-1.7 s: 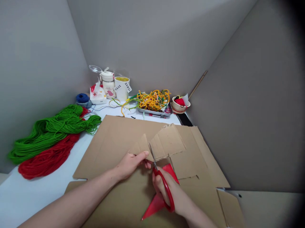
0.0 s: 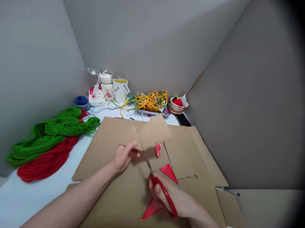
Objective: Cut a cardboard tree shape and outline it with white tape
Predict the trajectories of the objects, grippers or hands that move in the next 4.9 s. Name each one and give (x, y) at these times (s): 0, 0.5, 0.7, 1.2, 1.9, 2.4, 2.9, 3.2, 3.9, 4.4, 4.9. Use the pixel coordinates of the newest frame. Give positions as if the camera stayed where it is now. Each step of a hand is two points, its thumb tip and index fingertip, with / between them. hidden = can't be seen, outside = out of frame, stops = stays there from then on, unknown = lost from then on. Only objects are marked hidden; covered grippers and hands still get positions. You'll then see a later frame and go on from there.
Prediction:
red-handled scissors: (155, 181) (182, 155) (180, 158) (180, 156) (161, 174) stops
cardboard tree cutout: (149, 134) (149, 151) (151, 151) (155, 147) (152, 140) stops
left hand: (138, 143)/(141, 149) (133, 145)/(129, 149) (138, 144)/(136, 148) (149, 151)/(147, 158) stops
right hand: (152, 183)/(153, 192) (174, 152)/(169, 155) (165, 158)/(162, 146) (167, 153)/(166, 150) (155, 184)/(158, 182) (157, 187)/(155, 181) (158, 188)/(155, 182) (157, 186)/(155, 181) (157, 184)/(156, 182) (155, 182)/(159, 183) (155, 180)/(161, 184)

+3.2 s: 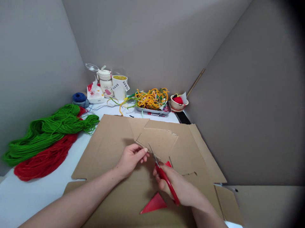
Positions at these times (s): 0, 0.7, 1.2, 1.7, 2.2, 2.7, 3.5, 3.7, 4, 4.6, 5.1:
left hand: (148, 149)/(148, 153) (147, 149)/(148, 154) (147, 148)/(147, 154) (148, 148)/(147, 154) (148, 148)/(147, 154) (148, 148)/(147, 153) (143, 142)/(142, 149) (142, 142)/(142, 149) (144, 144)/(145, 152) stops
right hand: (158, 184)/(155, 179) (158, 182)/(157, 180) (156, 180)/(159, 180) (156, 178)/(161, 181) (158, 178)/(163, 182) (157, 176)/(163, 183) (154, 173)/(163, 181) (153, 173)/(161, 182) (154, 173)/(158, 183) (156, 175)/(160, 185) (155, 174)/(160, 182)

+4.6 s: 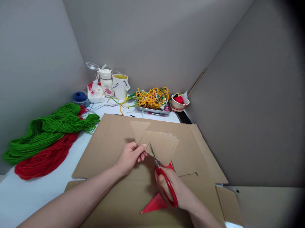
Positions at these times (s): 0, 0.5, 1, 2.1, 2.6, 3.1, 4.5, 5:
red-handled scissors: (161, 173) (160, 173) (160, 172) (163, 171) (164, 176) (179, 161) (180, 153) (178, 153)
cardboard tree cutout: (156, 143) (156, 143) (155, 141) (156, 144) (143, 129) (149, 166) (149, 137) (151, 141)
left hand: (146, 145)/(146, 153) (146, 144)/(145, 153) (146, 144)/(144, 153) (148, 147)/(146, 160) (136, 133)/(133, 140) (144, 157)/(148, 157) (143, 145)/(142, 138) (145, 142)/(142, 144)
right hand: (157, 176)/(160, 185) (156, 174)/(160, 183) (152, 174)/(159, 182) (156, 174)/(153, 179) (159, 185)/(164, 186) (163, 166)/(169, 164) (169, 149)/(171, 152) (164, 150)/(171, 151)

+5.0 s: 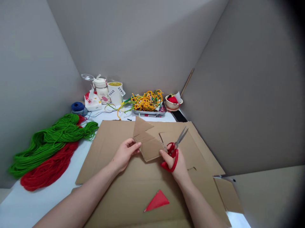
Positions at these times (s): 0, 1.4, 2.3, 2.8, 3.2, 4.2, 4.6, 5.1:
red-handled scissors: (174, 150) (152, 159) (151, 152) stops
cardboard tree cutout: (148, 141) (149, 135) (148, 134) (148, 136) stops
right hand: (161, 149)/(168, 149) (148, 160)/(147, 171) (147, 154)/(152, 163) (149, 155)/(149, 164) (149, 156)/(142, 153) unknown

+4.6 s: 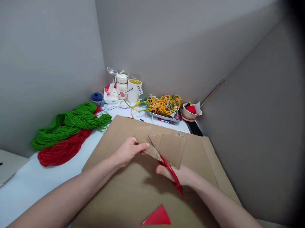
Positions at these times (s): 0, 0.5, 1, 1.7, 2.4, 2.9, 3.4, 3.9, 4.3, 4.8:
red-handled scissors: (164, 163) (165, 162) (164, 162) (171, 179) (170, 175) (168, 172) (168, 173) (170, 173) (166, 171) (165, 169)
cardboard tree cutout: (163, 146) (163, 145) (159, 140) (157, 132) (158, 141) (160, 145) stops
left hand: (151, 145)/(149, 150) (151, 145)/(150, 149) (147, 138)/(145, 140) (146, 137)/(147, 135) (147, 137)/(141, 138) (148, 138)/(144, 134) (149, 139)/(145, 133) (150, 140)/(145, 134) (151, 143)/(147, 134) (149, 142)/(148, 138)
right hand: (155, 169)/(148, 158) (156, 162)/(150, 157) (159, 167)/(167, 178) (169, 187)/(172, 194) (167, 179)/(171, 190) (165, 176)/(167, 189) (163, 176)/(165, 187) (164, 175)/(167, 189) (162, 173)/(165, 185) (160, 173)/(166, 183)

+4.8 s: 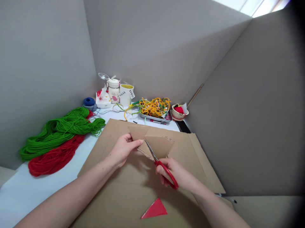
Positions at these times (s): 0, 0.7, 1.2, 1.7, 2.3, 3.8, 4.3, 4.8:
red-handled scissors: (159, 164) (157, 165) (154, 166) (155, 166) (155, 163) (156, 163) (160, 175) (156, 170)
cardboard tree cutout: (153, 144) (152, 145) (151, 148) (152, 149) (153, 149) (152, 147) (148, 133) (156, 137)
left hand: (144, 141)/(142, 137) (144, 137)/(139, 142) (143, 142)/(142, 144) (144, 142)/(141, 144) (148, 146)/(147, 146) (145, 142)/(142, 144) (139, 137)/(134, 139) (148, 146)/(146, 144)
right hand: (155, 168)/(160, 176) (152, 169)/(156, 175) (148, 166)/(156, 176) (150, 166)/(155, 180) (147, 163)/(153, 172) (150, 165)/(157, 173) (156, 179)/(162, 187) (153, 171)/(157, 183)

